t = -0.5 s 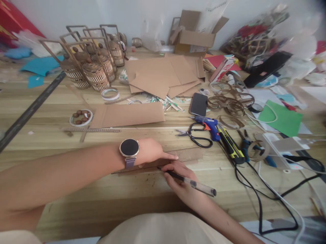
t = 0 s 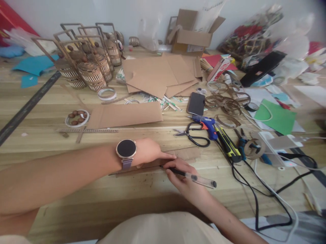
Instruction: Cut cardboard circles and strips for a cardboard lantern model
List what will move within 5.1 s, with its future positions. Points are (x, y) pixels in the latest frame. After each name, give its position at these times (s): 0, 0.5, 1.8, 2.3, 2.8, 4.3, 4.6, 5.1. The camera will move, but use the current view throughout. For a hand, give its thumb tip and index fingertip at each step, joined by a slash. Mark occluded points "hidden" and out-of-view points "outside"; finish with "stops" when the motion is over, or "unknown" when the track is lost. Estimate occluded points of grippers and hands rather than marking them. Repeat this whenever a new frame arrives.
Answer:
black and clear pen: (190, 176) (240, 168) (208, 159) (174, 125) stops
yellow and black utility knife: (226, 141) (226, 141) (226, 141) (226, 141) (226, 141) (220, 183) (204, 185) (174, 166)
narrow tapered cardboard strip: (164, 157) (165, 156) hidden hidden (152, 144) stops
wider cardboard strip: (151, 167) (154, 166) hidden hidden (156, 163) (151, 166) (153, 164) (148, 159)
right hand: (169, 168)/(165, 171) (210, 159)/(207, 161) (196, 143)/(191, 141) (170, 183)/(159, 178) unknown

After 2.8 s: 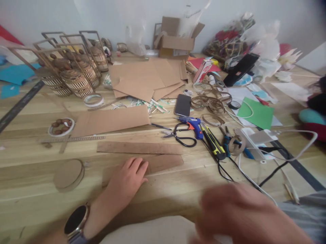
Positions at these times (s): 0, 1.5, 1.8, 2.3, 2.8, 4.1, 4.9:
yellow and black utility knife: (212, 141) (199, 181) (183, 185) (160, 169) (150, 168) hidden hidden
wider cardboard strip: (145, 167) (140, 171) (142, 169) (136, 164) stops
left hand: (141, 174)/(145, 165) (129, 175)/(140, 170) (128, 171)/(140, 166) (129, 152)/(130, 140) (142, 151)/(138, 134) stops

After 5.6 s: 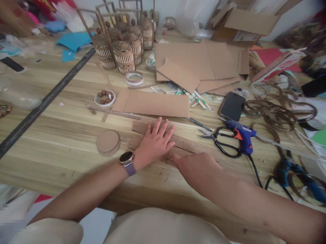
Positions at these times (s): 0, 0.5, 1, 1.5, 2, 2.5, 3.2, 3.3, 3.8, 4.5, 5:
yellow and black utility knife: hidden hidden hidden hidden hidden hidden hidden hidden (235, 185) (176, 162) (185, 165)
right hand: (194, 171)/(179, 165) (200, 171)/(182, 165) (205, 173)/(186, 166) (207, 172)/(189, 167) (214, 176)/(192, 167) unknown

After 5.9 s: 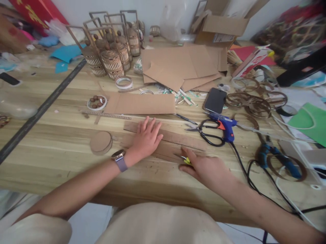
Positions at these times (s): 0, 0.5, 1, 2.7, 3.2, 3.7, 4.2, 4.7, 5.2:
yellow and black utility knife: (190, 161) (202, 162) hidden hidden hidden hidden hidden hidden (248, 166)
wider cardboard strip: (158, 150) (158, 155) (156, 156) (160, 156) (160, 156) (160, 156) (158, 156) (163, 157) (173, 157)
left hand: (160, 134)/(159, 122) (152, 137)/(154, 124) (159, 144)/(160, 130) (159, 144)/(161, 131) (159, 144)/(161, 132) (159, 144)/(161, 131) (159, 145)/(161, 131) (159, 144)/(161, 131) (166, 159)/(168, 146)
right hand: (186, 164)/(184, 151) (197, 163)/(196, 156) (171, 160)/(169, 158) (190, 160)/(177, 161) (205, 162)/(187, 160) (177, 157)/(179, 159) (181, 158)/(170, 159) (220, 161)/(202, 159) (240, 166)/(243, 167)

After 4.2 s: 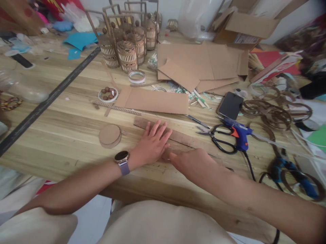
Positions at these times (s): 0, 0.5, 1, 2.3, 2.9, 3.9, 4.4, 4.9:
yellow and black utility knife: hidden hidden (261, 178) (195, 168) (183, 157) hidden hidden hidden
wider cardboard strip: (166, 157) (171, 157) (181, 159) (159, 151) (161, 153) (159, 153) stops
left hand: (168, 145)/(171, 131) (168, 144)/(170, 131) (174, 160)/(177, 147) (162, 159)/(162, 163) (176, 139)/(175, 124) unknown
right hand: (190, 161)/(177, 161) (231, 169)/(210, 165) (252, 177)/(254, 179) (189, 172)/(184, 157) (194, 161)/(188, 160) (209, 168)/(191, 162) (224, 177)/(198, 166) unknown

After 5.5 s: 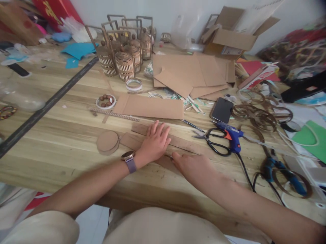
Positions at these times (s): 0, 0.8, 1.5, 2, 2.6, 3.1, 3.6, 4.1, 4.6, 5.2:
yellow and black utility knife: (172, 158) (217, 178) (183, 161) (159, 152) (173, 159) (191, 155) (210, 151) (210, 151) (210, 151) (205, 149)
wider cardboard strip: (157, 158) (157, 157) (156, 158) (153, 156) (156, 158) (165, 161) (167, 159) (166, 167) stops
left hand: (168, 138)/(168, 128) (168, 139)/(169, 129) (148, 133)/(150, 123) (151, 136)/(153, 125) (150, 136)/(152, 125) (154, 138)/(156, 129) (148, 158)/(149, 154) (147, 169)/(146, 171) (149, 160)/(150, 163) (152, 165)/(162, 168)
right hand: (183, 160)/(180, 162) (218, 181)/(218, 179) (181, 162)/(185, 161) (163, 155)/(166, 155) (184, 158)/(178, 159) unknown

